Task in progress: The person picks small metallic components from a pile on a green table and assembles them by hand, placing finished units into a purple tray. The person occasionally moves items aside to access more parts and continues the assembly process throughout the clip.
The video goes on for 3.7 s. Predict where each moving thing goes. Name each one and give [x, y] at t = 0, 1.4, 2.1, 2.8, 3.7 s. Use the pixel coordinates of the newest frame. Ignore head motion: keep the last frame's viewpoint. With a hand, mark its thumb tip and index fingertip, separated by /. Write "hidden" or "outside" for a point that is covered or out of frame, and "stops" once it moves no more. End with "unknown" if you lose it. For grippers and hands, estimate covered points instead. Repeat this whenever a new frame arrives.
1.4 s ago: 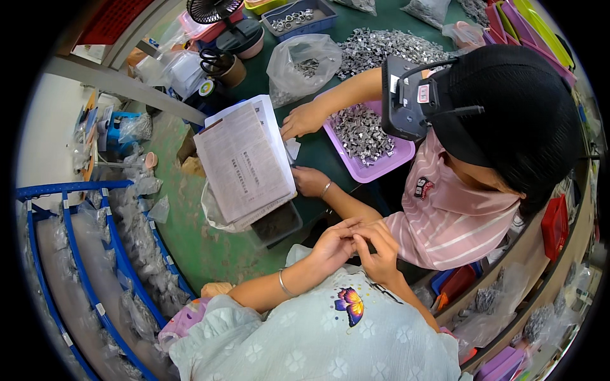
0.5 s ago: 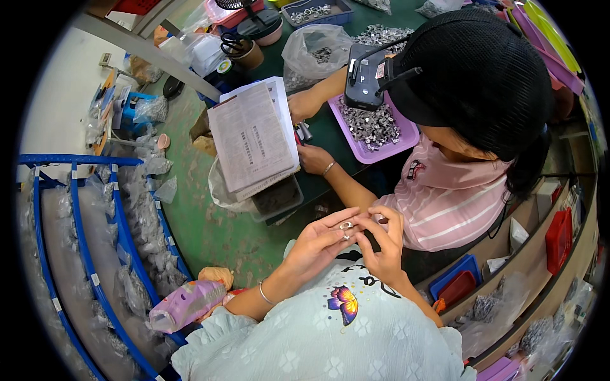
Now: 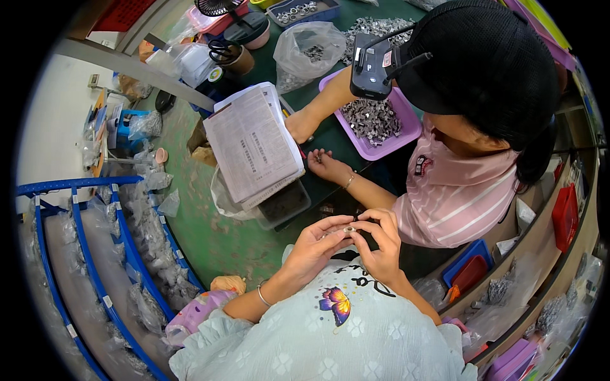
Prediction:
bunch of small silver metal parts: [347, 231] [348, 225] [378, 218] [389, 198] [396, 209]
left hand: [344, 232]/[352, 218] [348, 229]/[351, 219] [376, 223]/[378, 214] [384, 203]/[388, 192] [388, 220]/[395, 197]
right hand: [354, 234]/[357, 226] [357, 228]/[358, 222] [384, 223]/[387, 215] [390, 203]/[395, 194] [388, 214]/[403, 197]

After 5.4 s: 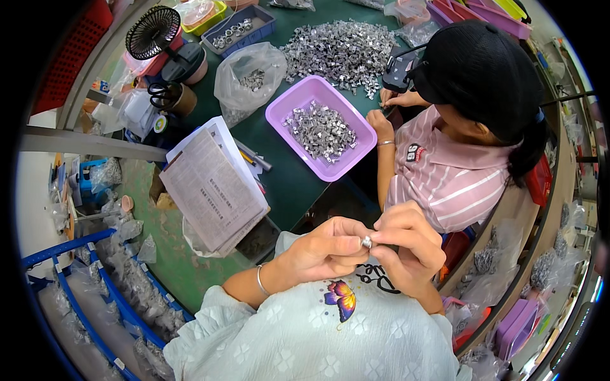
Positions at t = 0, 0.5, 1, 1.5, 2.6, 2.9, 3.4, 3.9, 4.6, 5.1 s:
bunch of small silver metal parts: [367, 242] [374, 233] [364, 222] [354, 211] [370, 226] [369, 227] [367, 227] [338, 225] [368, 230] [373, 226]
left hand: [353, 241]/[371, 243] [357, 235]/[373, 236] [364, 224]/[384, 220] [341, 214]/[370, 168] [360, 230]/[373, 220] [358, 230]/[371, 224] [350, 224]/[372, 207] [312, 189]/[362, 170] [358, 240]/[372, 221] [356, 223]/[369, 210]
right hand: [364, 249]/[375, 233] [368, 240]/[378, 225] [376, 233]/[382, 216] [386, 215]/[383, 201] [373, 232]/[376, 217] [371, 234]/[373, 219] [372, 234]/[376, 221] [352, 232]/[351, 211] [370, 238]/[359, 229] [357, 226]/[350, 221]

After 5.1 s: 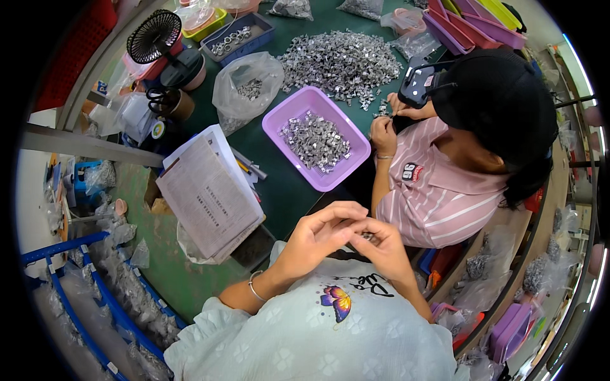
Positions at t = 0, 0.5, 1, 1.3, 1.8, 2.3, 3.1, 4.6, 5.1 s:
left hand: [351, 233]/[363, 222] [331, 206]/[346, 198] [323, 204]/[339, 203] [318, 202]/[331, 201] [322, 203]/[335, 201] [327, 201]/[341, 199] [328, 201]/[341, 199] [325, 208]/[334, 203] [324, 207]/[332, 201]
right hand: [352, 236]/[345, 232] [356, 209]/[342, 222] [316, 226]/[311, 223] [317, 228]/[311, 221] [323, 225]/[319, 220] [330, 222]/[327, 218] stops

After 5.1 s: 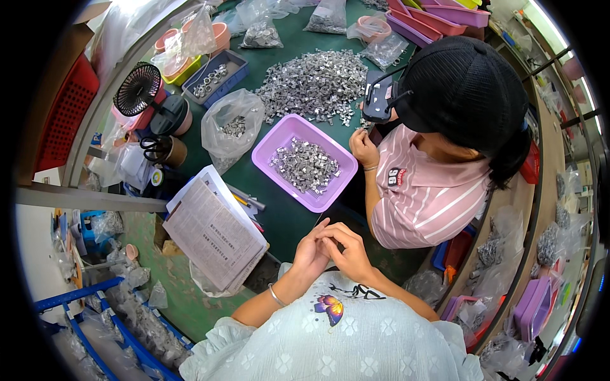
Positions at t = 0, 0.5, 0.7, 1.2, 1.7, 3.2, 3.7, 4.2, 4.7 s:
bunch of small silver metal parts: hidden hidden [326, 230] [324, 231] [326, 239] [325, 244] stops
left hand: [321, 226]/[328, 219] [324, 230]/[329, 218] [326, 233]/[330, 212] [322, 220]/[330, 207] [328, 232]/[332, 216] [325, 229]/[333, 224] stops
right hand: [327, 241]/[322, 236] [329, 237]/[324, 232] [340, 228]/[337, 222] [336, 229]/[333, 219] [332, 233]/[331, 223] [330, 237]/[327, 229] [329, 236]/[326, 228] unknown

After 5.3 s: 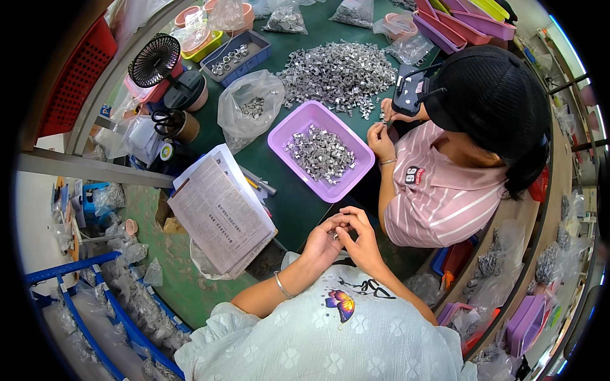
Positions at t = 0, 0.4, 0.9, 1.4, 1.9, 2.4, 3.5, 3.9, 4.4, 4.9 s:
bunch of small silver metal parts: [335, 237] [336, 237] [336, 237] [336, 237] [337, 237] [336, 235] [357, 230] [358, 230] [352, 226] [346, 223]
left hand: [336, 221]/[345, 216] [336, 222]/[345, 217] [336, 222]/[345, 217] [337, 221]/[346, 219] [337, 222]/[347, 218] [336, 221]/[345, 213] [351, 234]/[354, 223] [352, 235]/[354, 227] [350, 229]/[356, 222] [350, 226]/[355, 219]
right hand: [340, 230]/[337, 221] [341, 230]/[338, 221] [340, 230]/[337, 221] [341, 230]/[338, 221] [342, 230]/[339, 221] [345, 229]/[343, 218] [358, 235]/[359, 225] [359, 235]/[363, 225] [354, 232]/[358, 225] [356, 228]/[358, 217]

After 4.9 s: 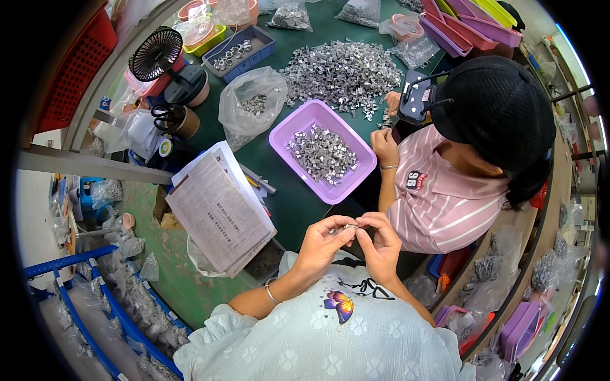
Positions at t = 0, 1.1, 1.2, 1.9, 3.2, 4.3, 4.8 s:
bunch of small silver metal parts: [347, 228] [350, 229] [350, 229] [354, 231] [306, 202] [327, 255] [359, 335]
left hand: [351, 230]/[357, 224] [342, 226]/[351, 228] [342, 226]/[351, 228] [349, 234]/[354, 227] [298, 192]/[308, 188] [323, 234]/[350, 233] [373, 326]/[385, 326]
right hand: [357, 232]/[359, 222] [354, 232]/[354, 225] [354, 232]/[354, 225] [357, 233]/[358, 231] [343, 221]/[343, 213] [341, 262]/[345, 251] [361, 352]/[367, 350]

